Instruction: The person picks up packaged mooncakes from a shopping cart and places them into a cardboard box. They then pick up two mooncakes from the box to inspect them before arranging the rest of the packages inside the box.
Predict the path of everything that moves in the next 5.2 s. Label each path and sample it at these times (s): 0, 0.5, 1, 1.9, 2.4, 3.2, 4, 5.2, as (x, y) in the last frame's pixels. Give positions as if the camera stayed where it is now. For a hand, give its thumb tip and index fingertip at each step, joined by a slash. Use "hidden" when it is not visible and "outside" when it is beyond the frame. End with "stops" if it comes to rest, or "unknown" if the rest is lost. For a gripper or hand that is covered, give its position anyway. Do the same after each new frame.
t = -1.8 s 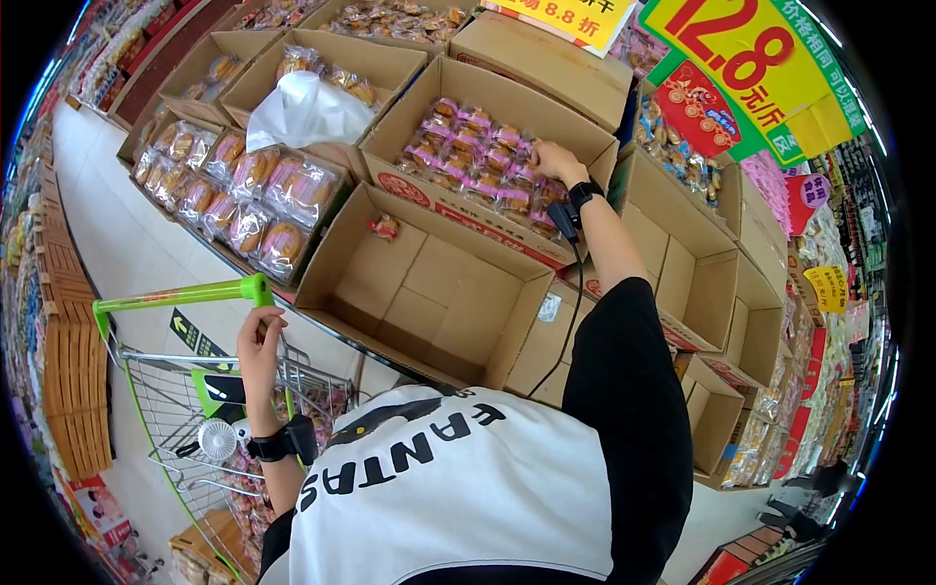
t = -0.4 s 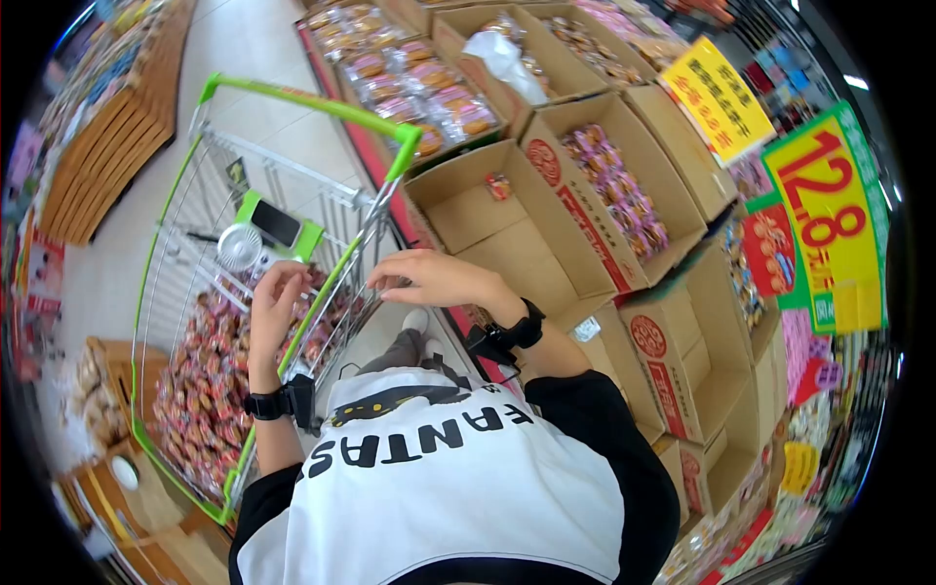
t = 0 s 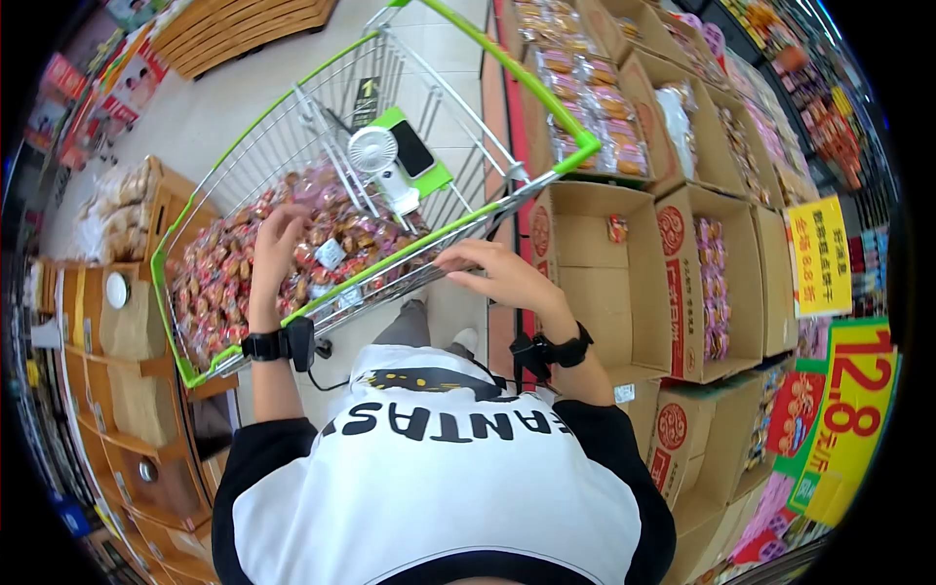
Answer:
mooncake in clear pink-banded wrapper: hidden hidden hidden hidden hidden (325, 209) (320, 195) (427, 73)
mooncake in clear pink-banded wrapper: hidden hidden hidden (324, 188) (322, 188) (341, 228) hidden (692, 317)
left hand: (299, 217)/(307, 211) (279, 212)/(283, 208) (323, 210)/(326, 211) (325, 189)/(326, 179) (311, 192)/(324, 189) (328, 214)/(333, 209) (327, 197)/(328, 197) (426, 79)/(418, 53)
right hand: (454, 274)/(445, 260) (381, 243)/(371, 233) (326, 248)/(326, 233) (334, 222)/(346, 213) (336, 220)/(354, 203) (325, 246)/(338, 225) (337, 278)/(332, 248) (676, 319)/(711, 279)

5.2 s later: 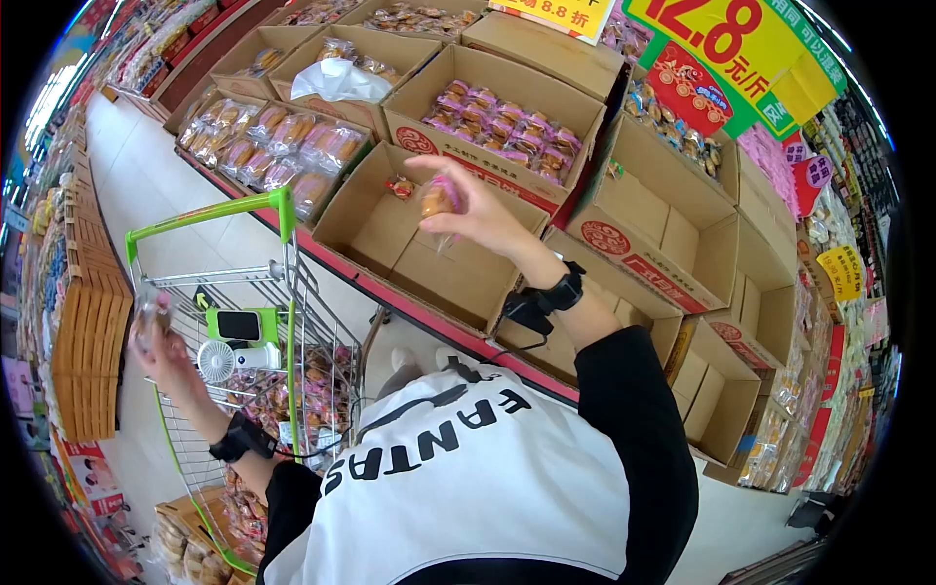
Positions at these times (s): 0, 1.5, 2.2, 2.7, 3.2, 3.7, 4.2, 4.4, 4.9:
mooncake in clear pink-banded wrapper: (154, 319) (412, 144) (444, 131) (416, 84) (437, 58) (447, 99) (450, 104) stops
mooncake in clear pink-banded wrapper: (437, 202) (543, 193) (584, 191) (664, 176) (646, 104) (559, 127) (553, 141) stops
left hand: (155, 324)/(140, 315) (409, 152)/(425, 123) (441, 136)/(459, 96) (416, 87)/(426, 74) (428, 34)/(450, 43) (438, 108)/(448, 94) (439, 115)/(449, 109) (436, 116)/(448, 112) (430, 117)/(445, 113)
right hand: (424, 224)/(413, 161) (555, 170)/(549, 166) (607, 186)/(604, 172) (683, 173)/(692, 155) (639, 120)/(650, 86) (559, 137)/(570, 123) (558, 152)/(562, 136) (563, 155)/(566, 144) (559, 157)/(560, 135)

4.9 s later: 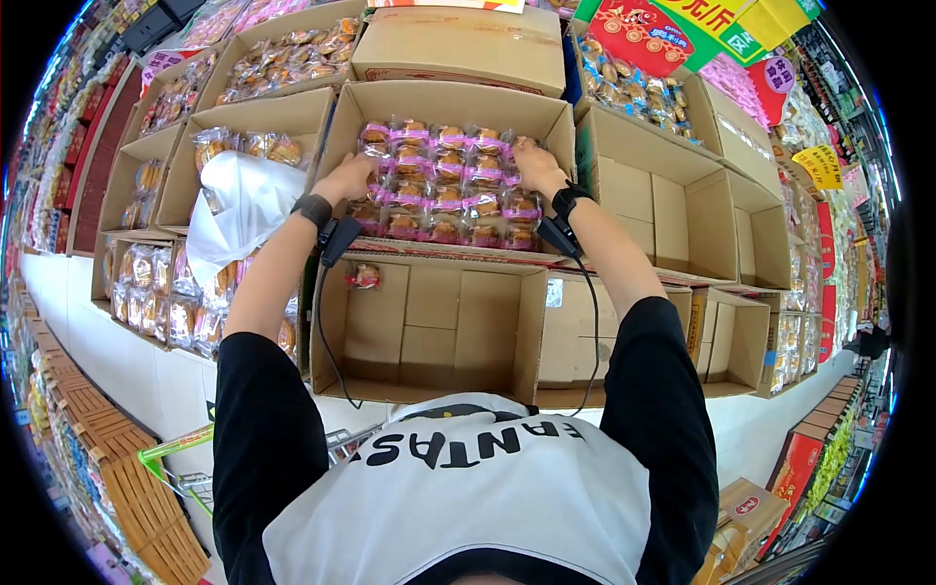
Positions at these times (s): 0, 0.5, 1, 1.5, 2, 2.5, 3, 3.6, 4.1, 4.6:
mooncake in clear pink-banded wrapper: (513, 165) (515, 167) (514, 167) (516, 166) (525, 162) (532, 207) (532, 207) hidden hidden hidden
left hand: (359, 186)/(373, 173) (364, 180)/(380, 165) (363, 179)/(380, 166) (360, 185)/(378, 167) (354, 169)/(379, 155) (343, 205)/(356, 167) (343, 456)/(331, 440) outside/(317, 581) outside (348, 530)/(364, 528)
right hand: (527, 176)/(518, 146) (528, 172)/(521, 142) (528, 186)/(523, 136) (526, 190)/(523, 135) (531, 148)/(534, 134) (572, 208)/(568, 191) (436, 435)/(421, 438) (380, 535)/(375, 541) (391, 564)/(385, 566) (385, 570)/(398, 559)

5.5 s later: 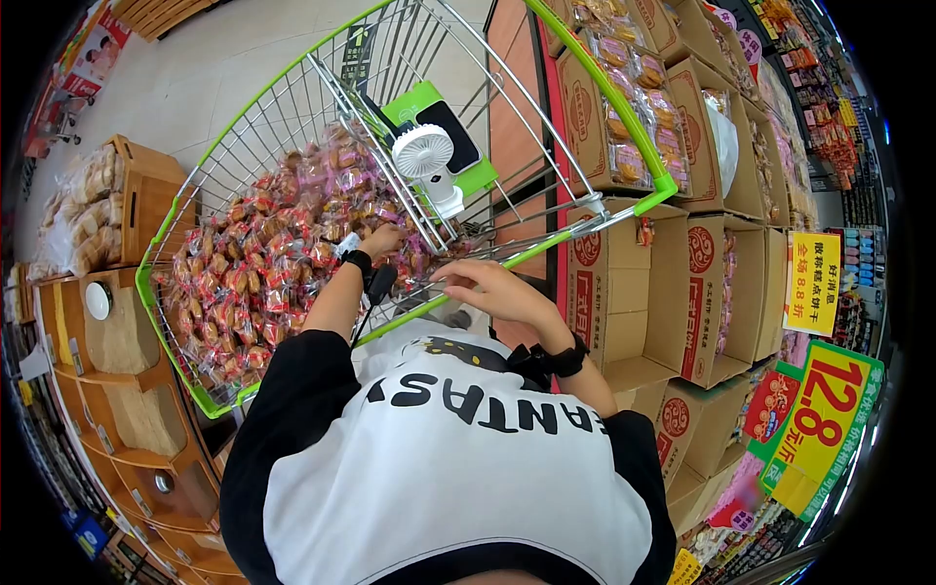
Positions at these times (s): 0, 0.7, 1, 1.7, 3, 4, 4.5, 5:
mooncake in clear pink-banded wrapper: (399, 234) (406, 264) (408, 277) (410, 268) (462, 353) (661, 428) (712, 408) (762, 404)
mooncake in clear pink-banded wrapper: hidden hidden hidden (336, 183) (307, 182) (707, 357) (738, 352) (776, 334)
left hand: (404, 232)/(408, 230) (371, 246)/(387, 254) (360, 258)/(386, 263) (347, 184)/(348, 187) (307, 181)/(318, 176) (690, 363)/(715, 357) (724, 360)/(751, 334) (763, 334)/(789, 328)
right hand: (448, 291)/(438, 276) (429, 287)/(425, 260) (404, 293)/(402, 265) (411, 277)/(407, 257) (467, 388)/(449, 339) (640, 437)/(678, 419) (699, 413)/(724, 403) (752, 409)/(774, 410)

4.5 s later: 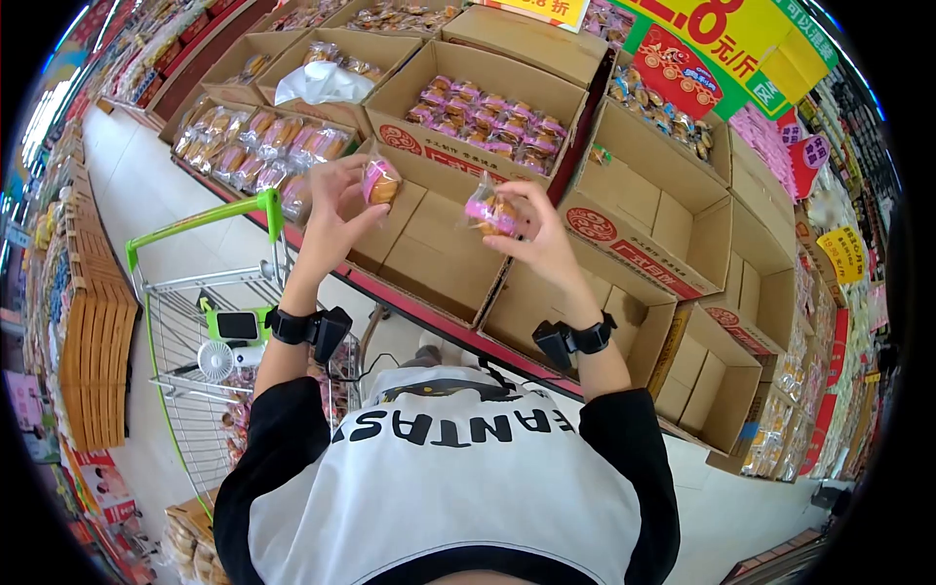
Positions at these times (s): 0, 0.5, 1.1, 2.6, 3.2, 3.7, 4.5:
mooncake in clear pink-banded wrapper: (493, 214) (514, 123) (499, 74) (481, 117) (479, 122) stops
mooncake in clear pink-banded wrapper: (379, 180) (405, 97) (448, 81) (458, 107) stops
left hand: (384, 203)/(351, 162) (405, 116)/(391, 77) (432, 82)/(451, 61) (441, 120)/(447, 119) (440, 122)/(448, 123) (440, 119)/(451, 125) (434, 130)/(448, 128)
right hand: (487, 238)/(499, 188) (523, 141)/(529, 99) (501, 81)/(514, 57) (477, 144)/(481, 123) (481, 135)/(482, 131) (481, 135)/(489, 133) (486, 134)/(488, 136)

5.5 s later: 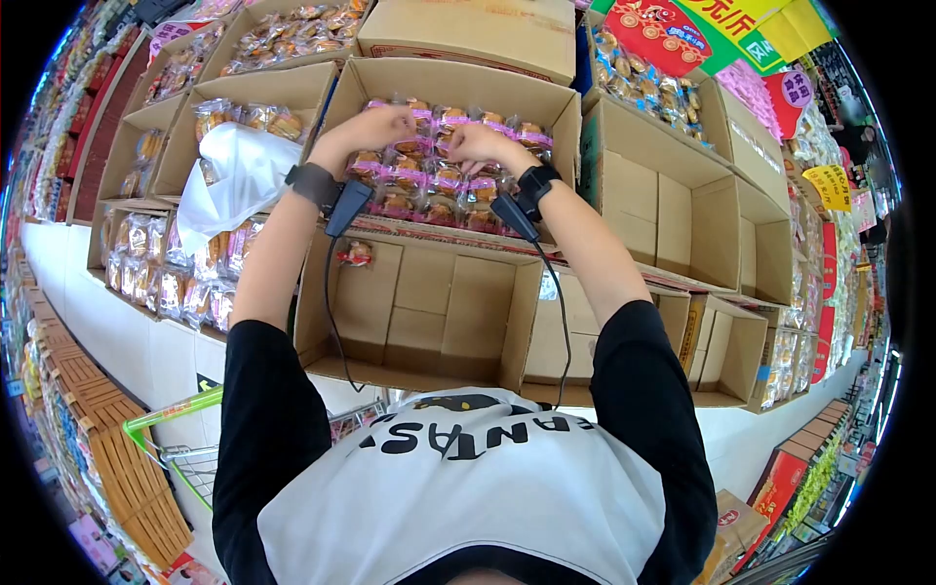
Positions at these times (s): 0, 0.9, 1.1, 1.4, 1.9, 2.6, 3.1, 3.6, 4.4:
mooncake in clear pink-banded wrapper: (449, 142) (455, 187) (455, 187) (455, 187) hidden hidden hidden hidden hidden
left hand: (403, 137)/(409, 131) (375, 319)/(378, 311) (377, 375)/(377, 367) (369, 434)/(368, 425) (350, 543)/(368, 532) (331, 577)/(353, 567) (320, 536)/(338, 532) (330, 487)/(336, 482) (373, 453)/(362, 448)
right hand: (452, 157)/(453, 156) (516, 332)/(510, 321) (478, 388)/(474, 381) (449, 436)/(436, 432) (421, 520)/(439, 509) (395, 550)/(410, 541) (359, 555)/(378, 547) (354, 539)/(359, 529) (354, 526)/(361, 519)

